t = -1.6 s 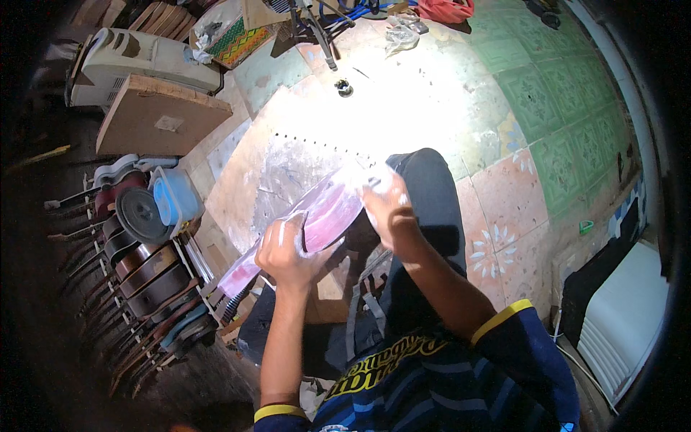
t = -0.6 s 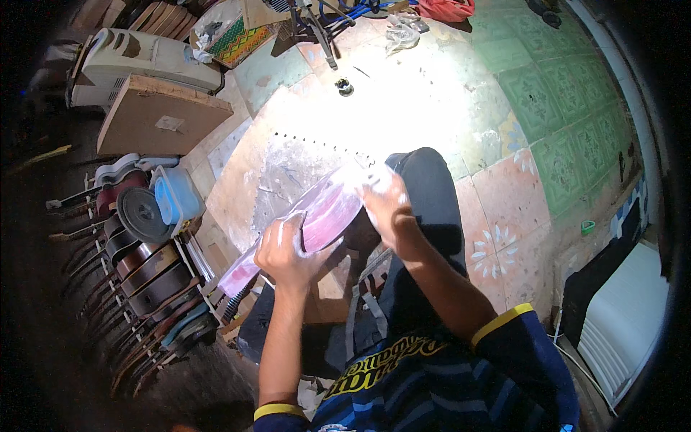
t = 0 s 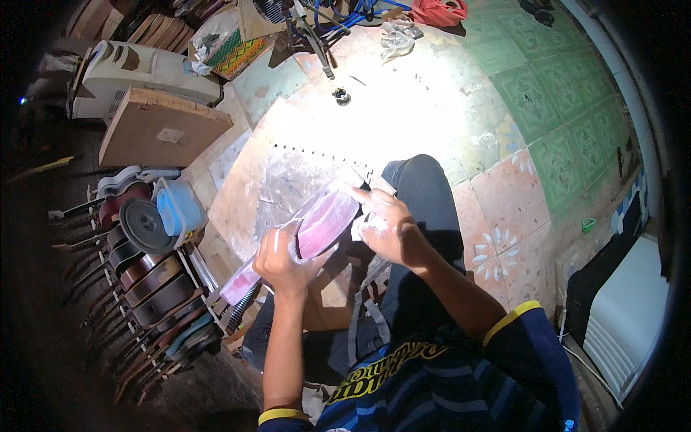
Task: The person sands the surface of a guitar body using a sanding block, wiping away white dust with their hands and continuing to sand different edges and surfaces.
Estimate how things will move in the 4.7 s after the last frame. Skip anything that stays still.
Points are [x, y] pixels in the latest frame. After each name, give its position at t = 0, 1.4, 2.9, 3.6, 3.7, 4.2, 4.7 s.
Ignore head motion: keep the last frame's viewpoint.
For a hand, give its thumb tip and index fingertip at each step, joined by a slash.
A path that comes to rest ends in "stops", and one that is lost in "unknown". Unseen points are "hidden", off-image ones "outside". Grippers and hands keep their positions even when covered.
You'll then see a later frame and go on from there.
pink guitar body: [311, 229] [304, 206] [307, 210] [300, 203] [301, 201] [299, 202] [295, 213]
sandpaper sheet: [373, 186] [355, 174] [349, 177] [348, 178] [346, 174] [348, 176] [353, 166]
left hand: [330, 241]/[297, 224] [306, 205]/[295, 166] [310, 207]/[293, 174] [300, 203]/[285, 173] [301, 203]/[286, 172] [302, 202]/[287, 174] [302, 193]/[281, 168]
right hand: [364, 228]/[348, 187] [356, 191]/[346, 171] [357, 195]/[345, 175] [356, 200]/[340, 189] [359, 196]/[341, 184] [357, 199]/[339, 179] [358, 171]/[354, 170]

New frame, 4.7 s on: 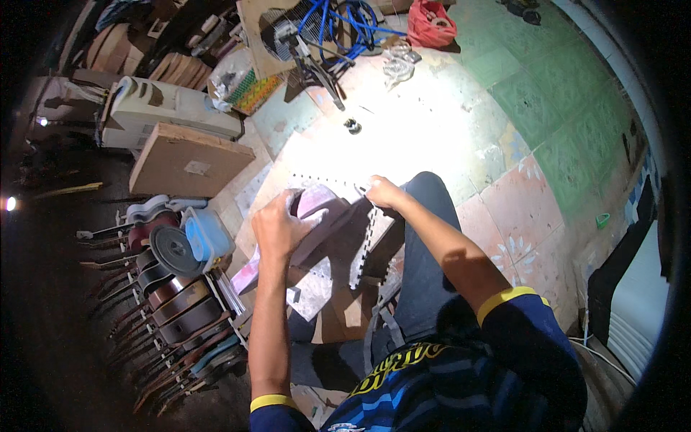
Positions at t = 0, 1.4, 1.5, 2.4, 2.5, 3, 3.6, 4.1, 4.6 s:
pink guitar body: [311, 230] [292, 254] [293, 254] [298, 271] [301, 272] [296, 256] [285, 265] [278, 252] [282, 246]
sandpaper sheet: [364, 189] [363, 202] [367, 199] [374, 215] [373, 216] [387, 195] [387, 192] [352, 215] [357, 214]
left hand: [317, 213]/[297, 192] [253, 240]/[250, 237] [258, 241]/[254, 239] [270, 255]/[262, 254] [279, 258]/[267, 256] [363, 255]/[363, 230] [357, 253]/[351, 234] [344, 229]/[338, 225] [355, 229]/[339, 220]
right hand: [368, 194]/[366, 193] [353, 234]/[349, 195] [357, 231]/[354, 193] [358, 250]/[358, 207] [357, 248]/[361, 204] [393, 199]/[378, 190] [391, 199]/[382, 187] [389, 241]/[346, 223] [393, 242]/[356, 221]

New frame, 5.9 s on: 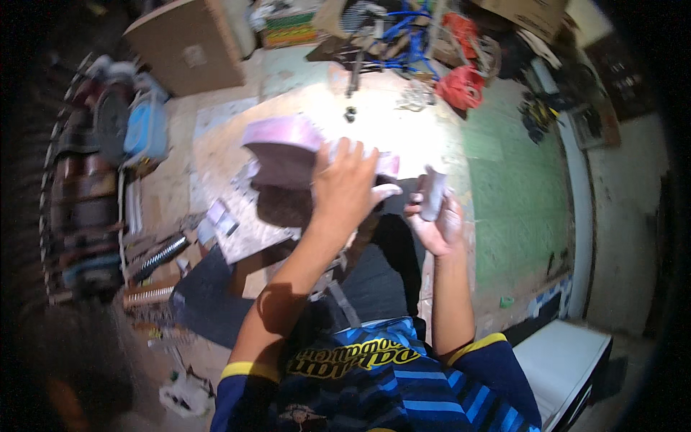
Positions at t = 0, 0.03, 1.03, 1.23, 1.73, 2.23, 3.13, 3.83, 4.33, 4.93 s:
pink guitar body: [307, 153] [305, 155] [309, 180] stops
sandpaper sheet: [433, 192] [434, 193] [384, 140] [377, 140] [378, 146] [387, 140] [353, 108] [327, 103] [302, 107] [334, 144]
gray sanding block: [221, 216] [221, 216] [227, 206] [245, 201] [307, 219] [327, 103] [313, 114] [303, 124] [338, 97] [344, 117]
left hand: [387, 191]/[372, 157] [386, 191]/[371, 158] [249, 212]/[218, 214] [255, 206]/[251, 206] [342, 232]/[288, 210] [336, 139]/[312, 97] [328, 147]/[314, 85] [320, 144]/[286, 89] [306, 130]/[289, 98] [319, 141]/[304, 117]
right hand: [446, 182]/[428, 167] [444, 182]/[430, 166] [387, 144]/[388, 137] [382, 143]/[384, 134] [384, 154]/[387, 138] [390, 148]/[395, 139] [369, 123]/[362, 107] [340, 116]/[344, 98] [316, 135]/[337, 86] [350, 153]/[329, 98]

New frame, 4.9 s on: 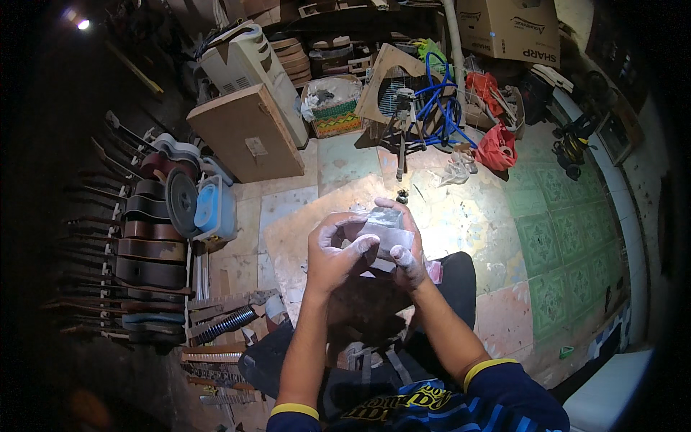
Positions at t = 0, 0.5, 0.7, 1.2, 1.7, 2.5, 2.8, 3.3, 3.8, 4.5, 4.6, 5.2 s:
pink guitar body: [367, 279] [367, 279] [367, 279] [383, 265] [371, 254] [369, 249] [368, 247] [365, 244] [366, 246] [365, 250] stops
sandpaper sheet: [383, 241] [379, 241] [394, 257] [450, 245] [439, 269] [446, 245] [446, 246] [439, 259] [433, 270] [433, 280] [448, 256] [439, 267]
gray sanding block: [385, 229] [383, 233] [393, 249] [454, 243] [442, 269] [449, 244] [449, 246] [442, 259] [437, 270] [436, 280] [451, 256] [442, 266]
left hand: [372, 240]/[359, 221] [376, 240]/[351, 213] [384, 264]/[355, 206] [399, 274]/[395, 232] [415, 258]/[415, 253] [412, 249]/[410, 251] [412, 251]/[411, 252] [410, 250]/[410, 250] [410, 251]/[412, 249] [411, 258]/[409, 259] stops
right hand: [394, 250]/[377, 202] [399, 230]/[375, 206] [417, 239]/[376, 219] [444, 253]/[454, 223] [443, 276]/[444, 244] [442, 257]/[448, 228] [442, 268]/[447, 238] [437, 274]/[442, 246] [439, 276]/[448, 255] [439, 289]/[443, 265] stops

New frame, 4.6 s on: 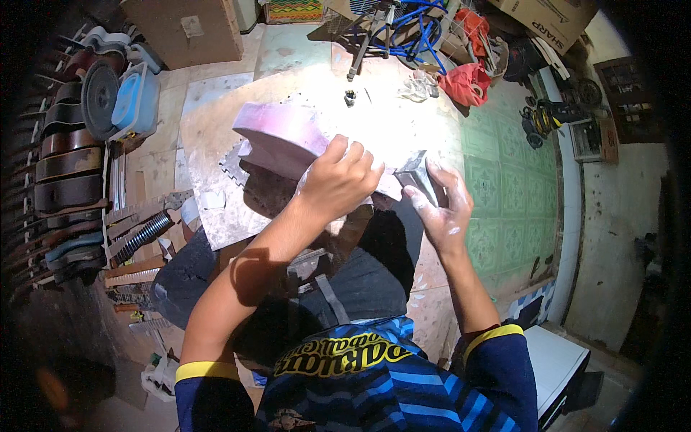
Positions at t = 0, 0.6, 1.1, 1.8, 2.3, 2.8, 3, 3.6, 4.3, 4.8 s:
sandpaper sheet: [415, 178] [401, 188] [413, 177] [404, 188] [392, 207] [411, 183] [433, 175] [401, 185] [390, 206] [416, 175]
gray sanding block: [419, 178] [405, 189] [417, 177] [409, 188] [397, 208] [416, 183] [437, 174] [405, 186] [394, 207] [419, 175]
right hand: [398, 209]/[412, 182] [398, 212]/[412, 184] [397, 207]/[413, 178] [400, 203]/[420, 179] [396, 211]/[414, 186] [412, 187]/[426, 165] [426, 181]/[443, 157] [396, 219]/[409, 183] [399, 222]/[410, 190] [410, 198]/[423, 169]

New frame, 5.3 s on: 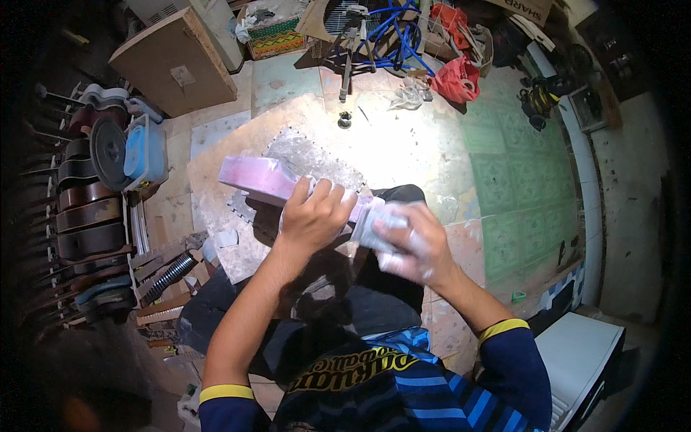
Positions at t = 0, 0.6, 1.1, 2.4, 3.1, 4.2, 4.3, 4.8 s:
pink guitar body: [286, 189] [290, 193] [293, 202] [290, 191] [288, 191] [288, 200] stops
sandpaper sheet: [375, 227] [401, 179] [384, 213] [394, 209] [375, 228] [381, 208] [393, 210] [393, 210]
gray sanding block: [379, 228] [405, 179] [388, 212] [398, 208] [379, 228] [385, 205] [397, 207] [396, 207]
left hand: [341, 201]/[340, 202] [339, 209]/[334, 203] [366, 212]/[339, 202] [341, 203]/[345, 198] [338, 203]/[342, 197] [336, 213]/[338, 206] stops
right hand: [385, 244]/[388, 212] [399, 198]/[403, 171] [381, 219]/[388, 197] [379, 240]/[390, 206] [372, 248]/[384, 221] [386, 227]/[377, 188] [392, 227]/[379, 188] [396, 228]/[386, 190]

